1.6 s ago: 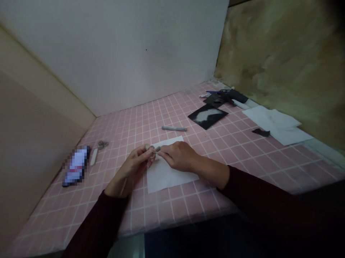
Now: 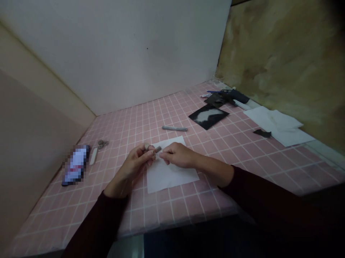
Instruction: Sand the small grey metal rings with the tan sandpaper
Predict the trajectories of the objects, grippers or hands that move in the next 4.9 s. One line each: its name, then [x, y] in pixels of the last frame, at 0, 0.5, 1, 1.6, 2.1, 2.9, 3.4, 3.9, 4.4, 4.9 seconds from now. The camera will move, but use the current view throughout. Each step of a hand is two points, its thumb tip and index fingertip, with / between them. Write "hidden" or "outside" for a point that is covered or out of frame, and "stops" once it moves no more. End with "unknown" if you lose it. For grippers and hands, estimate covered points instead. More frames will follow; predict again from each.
right hand: [160, 155]/[168, 164] [157, 156]/[167, 165] [156, 157]/[165, 166] [158, 155]/[167, 165] [162, 155]/[166, 157] [159, 157]/[166, 167] [158, 156]/[167, 166] [161, 155]/[168, 165] [161, 155]/[168, 162] [161, 155]/[167, 160]

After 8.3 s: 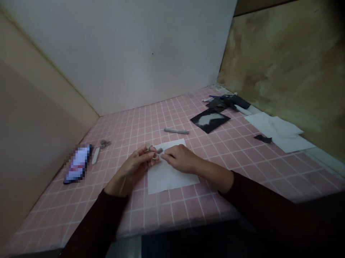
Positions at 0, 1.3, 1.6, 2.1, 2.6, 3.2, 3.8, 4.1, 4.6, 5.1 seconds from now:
red-handled needle file: [160, 156] [159, 157] [163, 161] [165, 162] [163, 162] [162, 162] [163, 162] [159, 155] stops
left hand: [155, 154]/[155, 151] [156, 154]/[157, 154] [154, 152]/[155, 150] [154, 151]/[155, 149] [156, 152]/[156, 151] [155, 151]/[155, 150] [155, 151]/[155, 149] [156, 152]/[156, 154] [156, 152]/[155, 151] [159, 153]/[160, 156]

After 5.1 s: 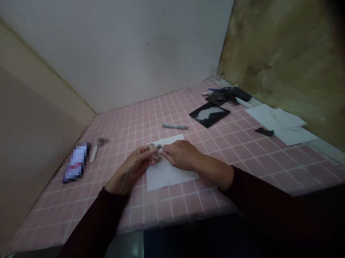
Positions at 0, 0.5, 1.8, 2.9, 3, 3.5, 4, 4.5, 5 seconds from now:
left hand: [157, 150]/[158, 153] [153, 150]/[154, 147] [153, 148]/[155, 149] [153, 147]/[156, 150] [154, 147]/[156, 150] [153, 146]/[154, 150] [154, 146]/[155, 151] [152, 147]/[153, 145] [156, 148]/[156, 150]
right hand: [161, 153]/[166, 156] [159, 154]/[166, 163] [158, 153]/[167, 161] [158, 152]/[166, 160] [159, 152]/[165, 158] [159, 152]/[166, 157] [159, 152]/[166, 158] [158, 151]/[167, 160] [163, 151]/[167, 154]

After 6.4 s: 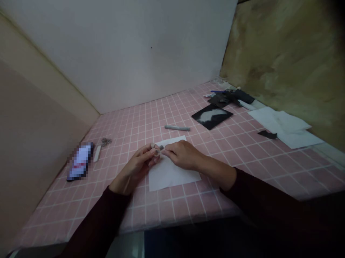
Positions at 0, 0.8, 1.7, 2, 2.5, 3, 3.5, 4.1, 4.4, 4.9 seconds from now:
small pale ring: [156, 153] [157, 151] [159, 151] [159, 150] [158, 151] [161, 148] [157, 149] [156, 154] [160, 155] [163, 156]
red-handled needle file: [161, 152] [172, 162] [167, 145] [167, 143] [166, 144] [167, 141] [168, 143] [165, 143] stops
left hand: [158, 150]/[159, 152] [158, 147]/[157, 146] [159, 146]/[160, 150] [158, 145]/[159, 150] [159, 148]/[157, 149] [153, 143]/[154, 148] [147, 147]/[154, 151] [157, 172]/[163, 185] [170, 180]/[177, 184] [177, 184]/[176, 184]
right hand: [163, 153]/[171, 159] [159, 152]/[166, 163] [157, 149]/[165, 151] [159, 148]/[166, 149] [157, 151]/[164, 153] [159, 149]/[161, 146] [158, 150]/[161, 151] [158, 156]/[160, 153] [160, 156]/[160, 154] [163, 156]/[164, 152]

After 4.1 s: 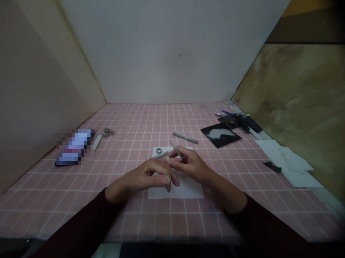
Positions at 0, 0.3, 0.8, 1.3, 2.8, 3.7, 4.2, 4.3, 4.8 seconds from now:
small pale ring: [168, 160] [171, 162] [173, 163] [173, 165] [170, 155] [167, 152] [173, 159] stops
red-handled needle file: [177, 150] [177, 151] [178, 149] [179, 152] [189, 167] [189, 160] stops
left hand: [171, 181]/[171, 196] [180, 192]/[185, 198] [183, 197]/[181, 197] [182, 201]/[180, 198] [173, 159]/[169, 159] [171, 155]/[170, 155] [176, 162]/[178, 158] [176, 162]/[177, 162] [176, 165]/[172, 166]
right hand: [168, 163]/[169, 159] [171, 164]/[169, 160] [174, 164]/[173, 160] [174, 167]/[173, 165] [173, 151]/[173, 158] [186, 148]/[187, 159] [185, 153]/[186, 164] [183, 152]/[187, 164] [188, 146]/[190, 158]

